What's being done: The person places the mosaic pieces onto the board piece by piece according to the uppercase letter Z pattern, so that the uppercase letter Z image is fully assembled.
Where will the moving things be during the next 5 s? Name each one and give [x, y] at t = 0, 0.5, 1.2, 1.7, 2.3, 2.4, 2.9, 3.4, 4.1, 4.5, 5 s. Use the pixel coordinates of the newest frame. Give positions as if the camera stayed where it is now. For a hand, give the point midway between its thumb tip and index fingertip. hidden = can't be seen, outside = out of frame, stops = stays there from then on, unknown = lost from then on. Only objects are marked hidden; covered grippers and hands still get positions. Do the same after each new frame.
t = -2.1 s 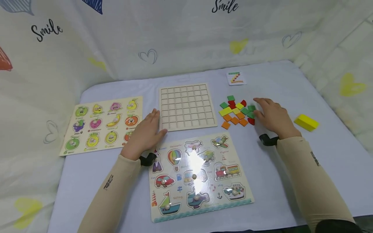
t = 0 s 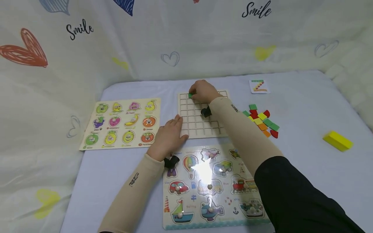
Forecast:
green square tile: [253, 107] [253, 107] hidden hidden [263, 106] [263, 106] [253, 104] [225, 97] [198, 95] stops
right hand: [195, 95] [193, 96] [221, 97] [253, 106] [268, 107] [269, 108] [258, 105] [231, 97] [203, 95] [200, 95] [205, 95]

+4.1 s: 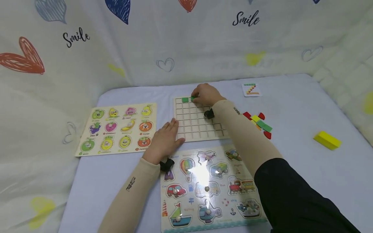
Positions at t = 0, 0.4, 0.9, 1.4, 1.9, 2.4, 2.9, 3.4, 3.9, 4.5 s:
green square tile: hidden hidden hidden hidden hidden [241, 116] [238, 115] [239, 113] [225, 105] [199, 99]
right hand: [197, 99] [195, 99] [199, 99] [222, 107] [239, 115] [248, 117] [244, 116] [243, 117] [229, 107] [204, 99]

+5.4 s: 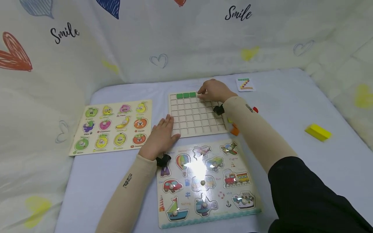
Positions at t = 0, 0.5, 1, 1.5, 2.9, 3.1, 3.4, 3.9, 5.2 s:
green square tile: hidden hidden [257, 118] [264, 113] [223, 100] [216, 97] [205, 94] [201, 94] [200, 93]
right hand: [204, 96] [235, 109] [257, 118] [265, 117] [228, 100] [222, 98] [210, 95] [206, 94] [251, 117]

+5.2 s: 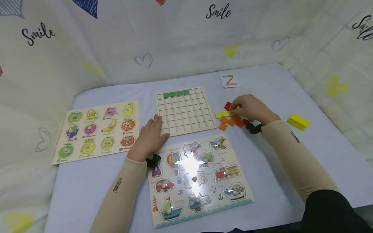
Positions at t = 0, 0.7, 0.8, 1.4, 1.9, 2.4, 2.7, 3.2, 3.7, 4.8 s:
green square tile: hidden [253, 119] [253, 118] [235, 109] [210, 97] [195, 90] stops
right hand: [236, 112] [259, 119] [258, 119] [240, 109] [215, 97] [200, 91] [196, 91] [198, 90] [219, 94] [244, 103]

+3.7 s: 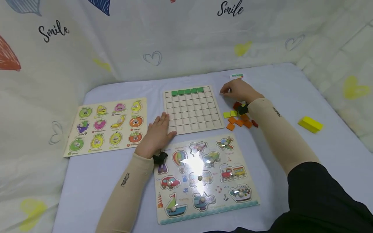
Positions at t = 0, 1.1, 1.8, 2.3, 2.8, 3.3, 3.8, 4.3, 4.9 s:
red quarter-circle tile: hidden [249, 103] [249, 105] [248, 103] [230, 97] [207, 93] [201, 93] stops
right hand: [227, 94] [253, 104] [254, 105] [252, 105] [235, 99] [211, 94] [205, 94] [206, 95] [224, 103]

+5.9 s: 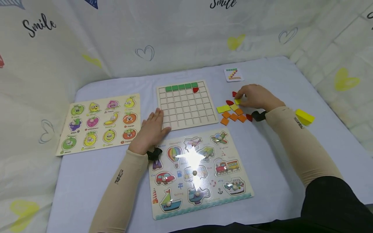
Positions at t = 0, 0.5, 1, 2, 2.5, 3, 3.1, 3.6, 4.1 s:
yellow square tile: [237, 101] [219, 96] [195, 91] [189, 91] stops
right hand: [244, 102] [225, 96] [200, 92] [196, 92] [212, 97] [231, 100] [235, 100] [236, 102] [238, 104]

